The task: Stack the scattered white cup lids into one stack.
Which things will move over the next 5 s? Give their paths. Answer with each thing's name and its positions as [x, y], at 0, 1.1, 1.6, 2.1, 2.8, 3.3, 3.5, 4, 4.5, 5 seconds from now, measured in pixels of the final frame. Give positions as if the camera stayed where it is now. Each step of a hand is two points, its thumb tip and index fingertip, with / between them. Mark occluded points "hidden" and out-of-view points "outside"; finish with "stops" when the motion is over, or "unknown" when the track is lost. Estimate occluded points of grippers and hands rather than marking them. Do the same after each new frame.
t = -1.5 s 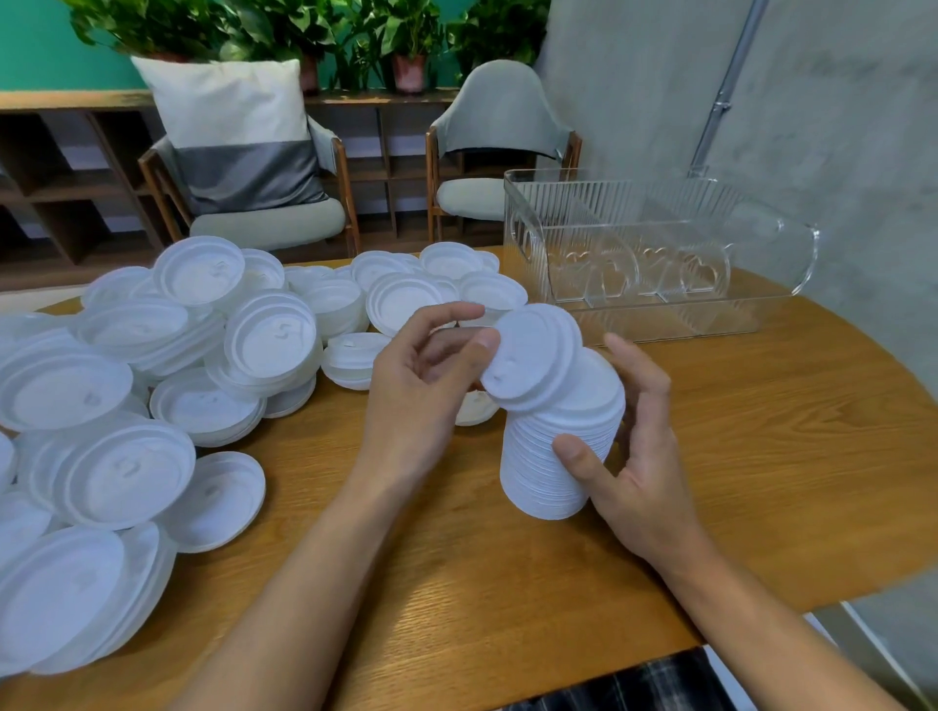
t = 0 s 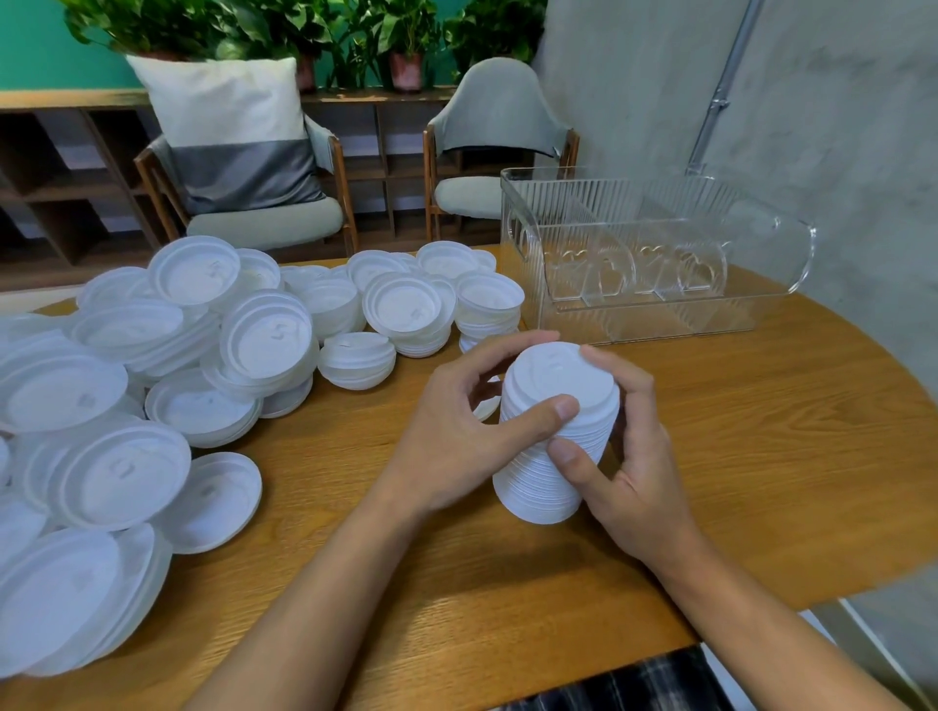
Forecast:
tall stack of white cup lids: [554, 438] [569, 425] [569, 425] [560, 433] [564, 430] [564, 430] [562, 430] [595, 404] [603, 397] [600, 397]
white cup lid: [560, 381] [578, 369] [580, 370] hidden hidden hidden hidden hidden hidden hidden
white cup lid: [487, 408] [469, 387] [479, 323] [566, 367] [571, 370] [569, 371] [568, 373] [609, 351] [618, 342] [615, 342]
left hand: [564, 398]/[552, 338] [475, 416]/[469, 387] [469, 331]/[448, 286] [555, 372]/[543, 339] [588, 408]/[556, 329] [590, 419]/[550, 347] [589, 415]/[548, 344] [490, 371]/[486, 340] [471, 358]/[487, 304] [470, 340]/[482, 320]
right hand: [562, 430]/[593, 344] [557, 433]/[605, 346] [578, 419]/[614, 341] [574, 421]/[621, 324] [570, 424]/[620, 325] [547, 445]/[592, 350] [547, 446]/[593, 347] [571, 413]/[629, 335] [575, 401]/[639, 327] [576, 402]/[638, 326]

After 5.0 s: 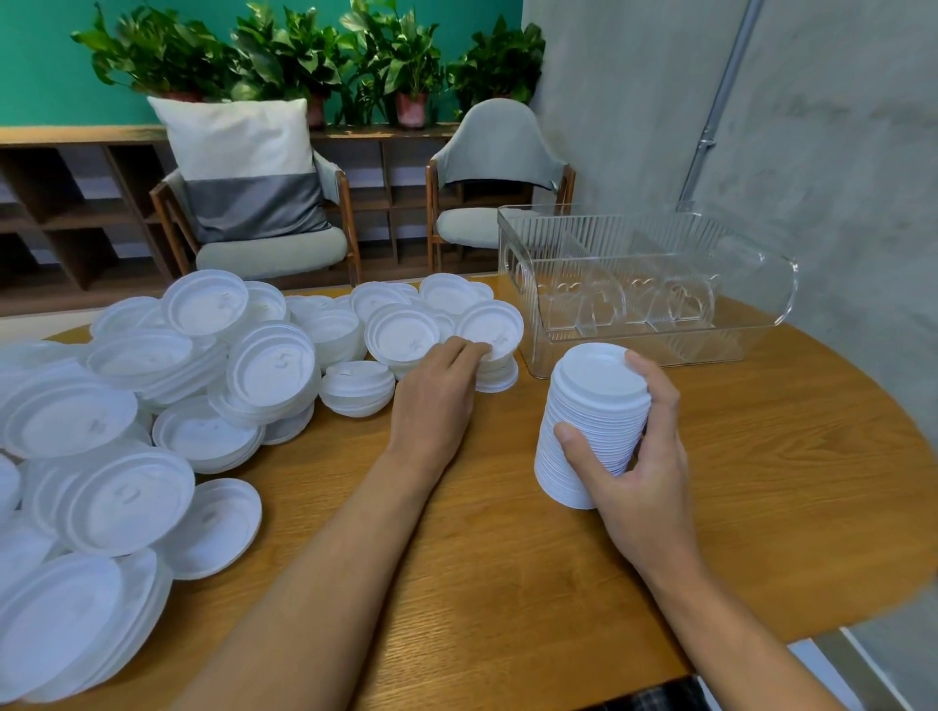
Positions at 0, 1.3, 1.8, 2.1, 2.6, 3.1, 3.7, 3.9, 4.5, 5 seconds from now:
tall stack of white cup lids: [589, 427] [567, 448] [564, 447] [560, 448] [562, 445] [560, 445] [525, 420] [497, 404] [470, 408] [472, 409]
nested white cup lids: [490, 330] [576, 386] [571, 391] [565, 392] [566, 392] [563, 393] [520, 365] [489, 347] hidden hidden
white cup lid: [403, 334] [403, 334] [403, 334] [403, 334] [403, 334] [404, 333] [418, 333] [416, 321] [466, 344] [466, 345]
left hand: [466, 369]/[478, 350] [541, 386]/[555, 359] [583, 423]/[566, 358] [579, 420]/[562, 359] [451, 370]/[448, 342] [401, 378]/[415, 359] [405, 349]/[396, 305] [394, 337]/[378, 295] [432, 340]/[440, 325] [482, 369]/[453, 316]
right hand: [565, 432]/[625, 359] [562, 447]/[612, 358] [561, 446]/[604, 367] [553, 453]/[597, 369] [552, 459]/[597, 369] [549, 460]/[596, 368] [510, 424]/[553, 345] [484, 407]/[520, 331] [457, 405]/[497, 312] [460, 400]/[492, 323]

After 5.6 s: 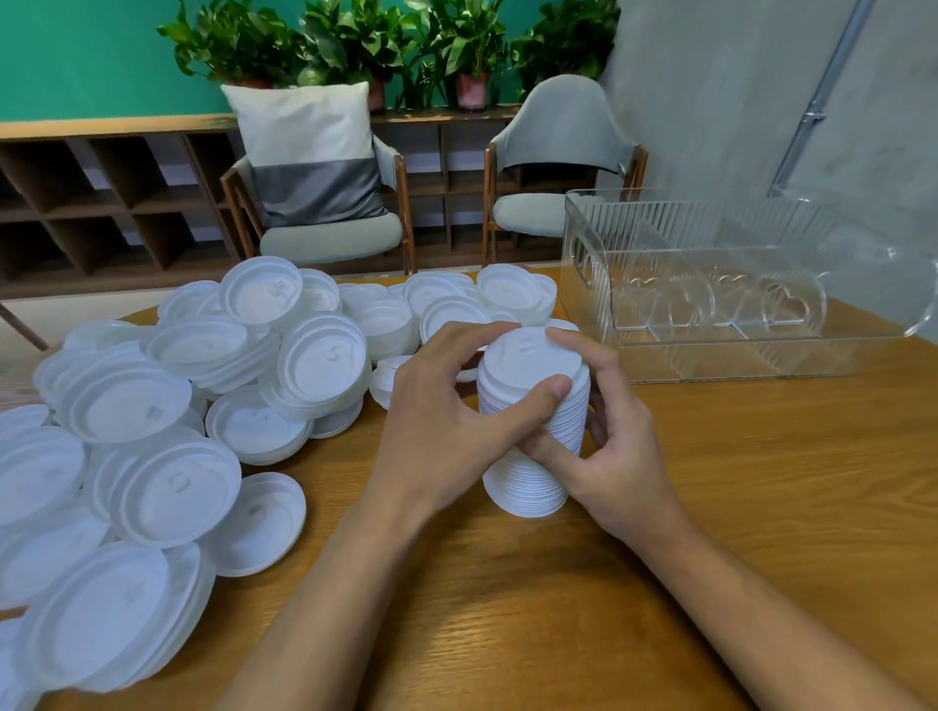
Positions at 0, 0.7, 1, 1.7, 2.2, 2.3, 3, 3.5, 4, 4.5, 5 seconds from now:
tall stack of white cup lids: [531, 425] [550, 415] [549, 414] [550, 415] [550, 416] [553, 419] [536, 448] [531, 449] [530, 451] [557, 426] [562, 423]
white cup lid: [533, 364] [552, 358] [548, 358] [549, 358] [549, 359] [553, 360] hidden hidden hidden hidden hidden
small stack of white cup lids: [384, 381] [384, 381] [401, 372] [419, 402] [431, 391] [440, 388] [523, 381] [515, 387] [507, 392] [537, 376] [558, 370]
left hand: [558, 381]/[526, 326] [439, 406]/[452, 373] [417, 419]/[432, 376] [462, 405]/[434, 364] [477, 403]/[441, 356] [486, 404]/[445, 346] [518, 405]/[517, 356] [513, 396]/[500, 326] [549, 418]/[510, 347] [476, 399]/[467, 368] [493, 459]/[469, 388]
right hand: [515, 421]/[552, 333] [527, 427]/[574, 334] [530, 428]/[574, 334] [528, 429]/[574, 334] [534, 424]/[580, 333] [544, 415]/[582, 333] [535, 429]/[558, 333] [531, 434]/[553, 337] [525, 443]/[554, 345] [550, 422]/[586, 341] [552, 417]/[590, 336]

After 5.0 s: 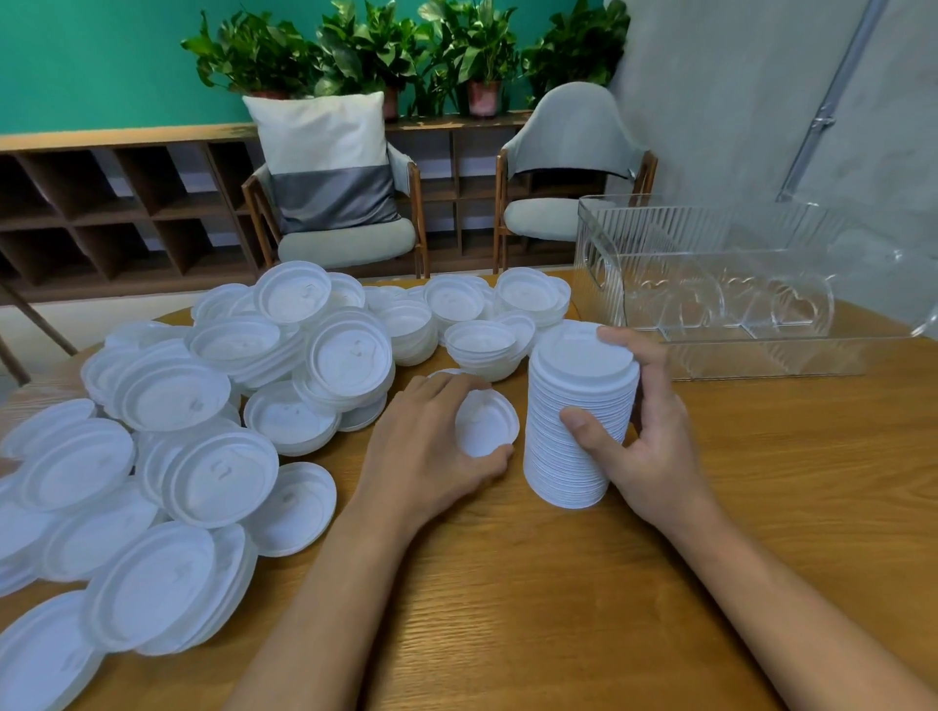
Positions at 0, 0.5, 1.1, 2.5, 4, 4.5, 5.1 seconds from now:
tall stack of white cup lids: [579, 415] [578, 413] [555, 424] [551, 433] [584, 415] stops
white cup lid: [485, 422] [471, 341] [558, 355] [554, 372] [590, 351] hidden hidden
white cup lid: [431, 387] [431, 387] [431, 387] [431, 387] [462, 308] [589, 347] [592, 348]
left hand: [512, 451]/[488, 384] [471, 350]/[440, 313] [532, 379]/[517, 324] [554, 398]/[526, 334] [423, 319]/[428, 289] [553, 348]/[540, 333] [588, 382]/[566, 313]
right hand: [570, 409]/[605, 334] [568, 408]/[597, 334] [563, 402]/[588, 309] [546, 428]/[576, 341] [565, 415]/[596, 334] [578, 399]/[608, 316] [579, 403]/[606, 315]

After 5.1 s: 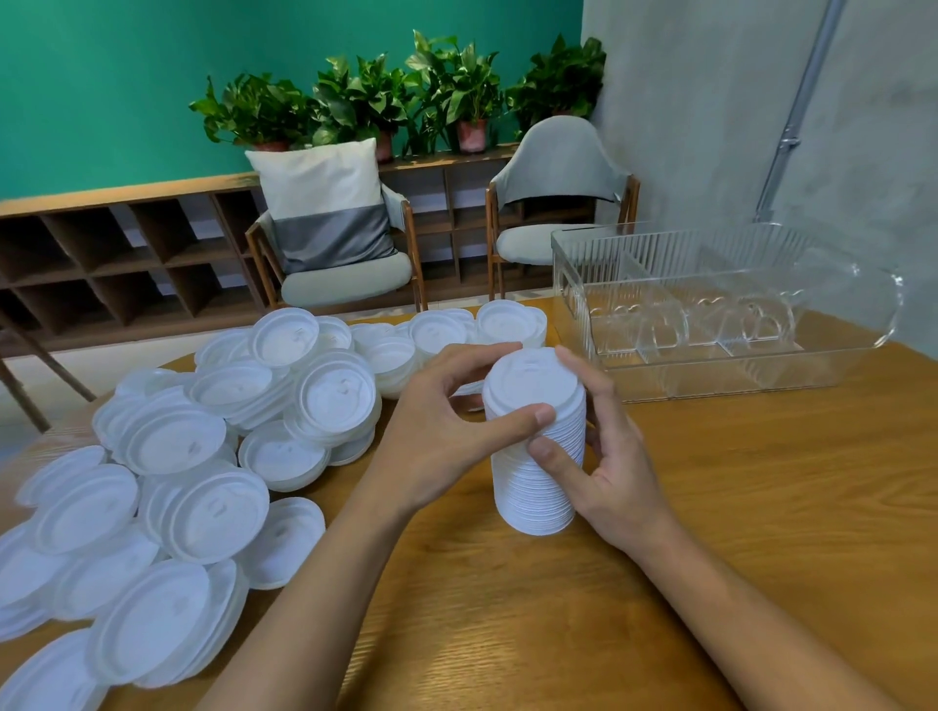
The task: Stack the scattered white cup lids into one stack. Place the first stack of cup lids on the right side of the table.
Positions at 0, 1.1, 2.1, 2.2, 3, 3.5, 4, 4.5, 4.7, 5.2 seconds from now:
tall stack of white cup lids: [533, 446] [534, 447] [758, 423] [779, 413] [818, 378] stops
white cup lid: [533, 383] [531, 387] [779, 361] [805, 354] [848, 321] stops
short stack of white cup lids: [458, 373] [458, 373] [458, 373] [458, 373] [458, 373] [458, 373] [458, 373] [443, 380] [441, 386] [506, 412]
left hand: [544, 412]/[523, 348] [527, 398]/[518, 352] [589, 462]/[556, 481] [587, 461]/[555, 481] [586, 462]/[557, 485] [555, 500]/[553, 498] [462, 422]/[463, 382] [453, 411]/[457, 399] [450, 418]/[450, 404] [490, 417]/[485, 388]
right hand: [535, 432]/[560, 348] [500, 492]/[579, 360] [705, 463]/[820, 370] [726, 454]/[846, 365] [766, 431]/[887, 362] [640, 510]/[664, 452] [516, 443]/[520, 409] [509, 435]/[508, 422] [504, 438]/[505, 422] [490, 452]/[517, 373]

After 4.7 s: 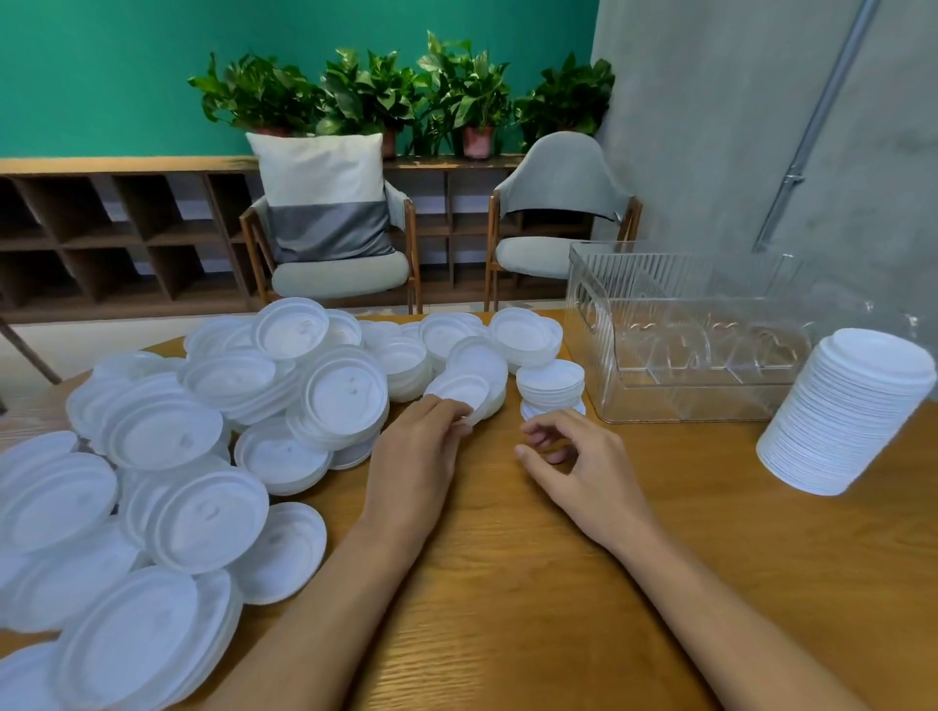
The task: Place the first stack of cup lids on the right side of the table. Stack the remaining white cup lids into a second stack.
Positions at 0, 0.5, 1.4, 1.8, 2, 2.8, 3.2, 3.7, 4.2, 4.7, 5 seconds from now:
short stack of white cup lids: [457, 393] [531, 425] [526, 474] [528, 478] [532, 481] [504, 495] [505, 497] [504, 499] [527, 473] [525, 471] [520, 480]
white cup lid: hidden [461, 419] [466, 415] [490, 444] [498, 458] [498, 471] [501, 473] [501, 477] [527, 462] [524, 461] hidden
white cup lid: hidden [485, 378] [485, 378] [485, 378] [485, 378] [485, 378] [485, 378] [485, 378] [485, 378] [457, 392] [493, 421]
left hand: [463, 427]/[464, 411] [511, 429]/[507, 398] [466, 434]/[470, 411] [478, 446]/[479, 407] [506, 461]/[481, 445] [538, 492]/[487, 458] [520, 492]/[492, 457] [527, 508]/[485, 468] [476, 424]/[486, 390] [463, 424]/[454, 411] [468, 414]/[475, 392]
right hand: [519, 452]/[521, 435] [510, 466]/[541, 385] [508, 499]/[522, 429] [506, 503]/[527, 406] [506, 500]/[515, 424] [492, 531]/[504, 424] [491, 530]/[507, 430] [495, 527]/[505, 434] [529, 498]/[519, 429] [507, 501]/[521, 424] [509, 511]/[524, 402]

